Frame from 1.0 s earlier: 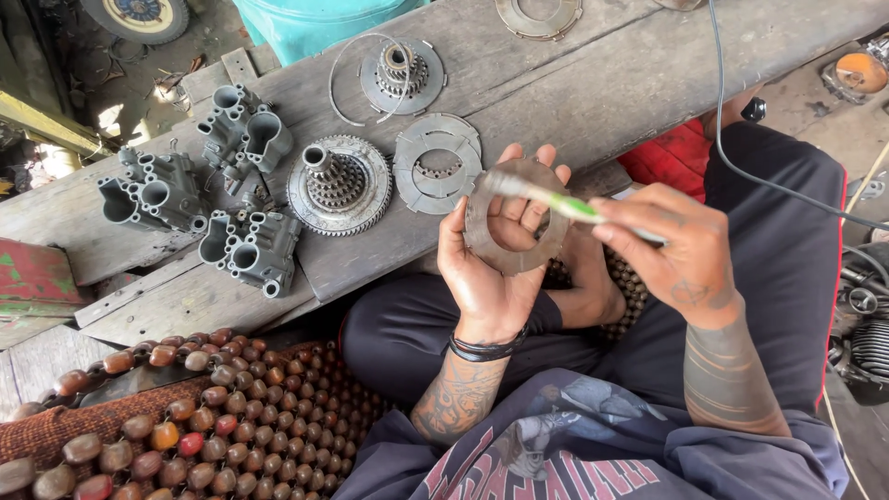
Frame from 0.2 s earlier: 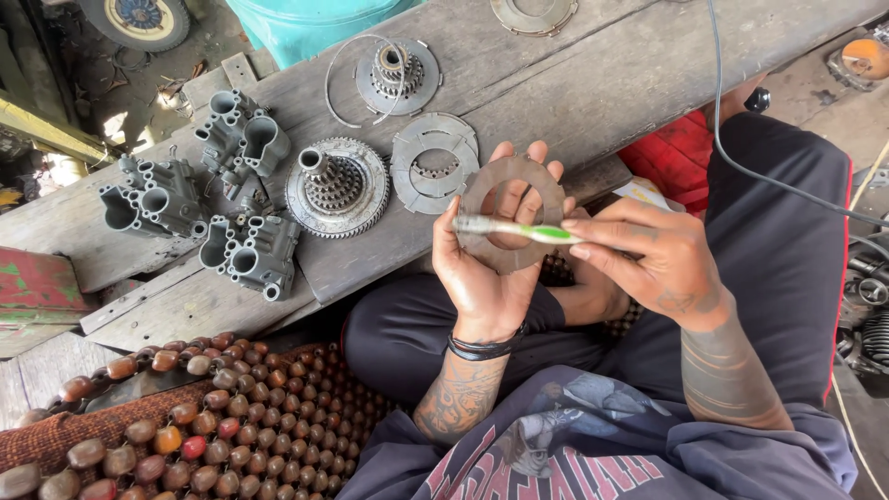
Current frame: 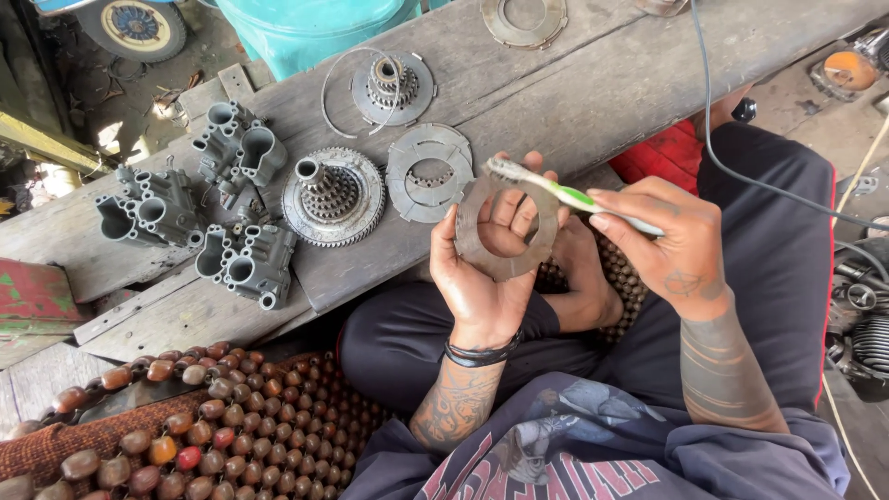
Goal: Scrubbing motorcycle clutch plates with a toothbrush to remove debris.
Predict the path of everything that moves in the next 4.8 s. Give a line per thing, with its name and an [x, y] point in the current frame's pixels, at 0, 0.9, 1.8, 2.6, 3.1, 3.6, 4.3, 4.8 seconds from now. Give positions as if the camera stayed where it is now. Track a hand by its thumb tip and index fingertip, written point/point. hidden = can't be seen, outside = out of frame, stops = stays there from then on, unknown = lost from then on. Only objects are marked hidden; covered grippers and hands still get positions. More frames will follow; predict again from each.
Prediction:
green and white toothbrush: [572, 197] [539, 238] [568, 207] [563, 226] [555, 229] [556, 228] [551, 241] [545, 250]
right hand: [595, 214]/[593, 195] [576, 251]/[563, 231] [591, 222]/[592, 207] [585, 240]/[583, 223] [582, 245]/[578, 227] [583, 239]/[576, 223] [583, 253]/[572, 234] [579, 259]/[568, 240]

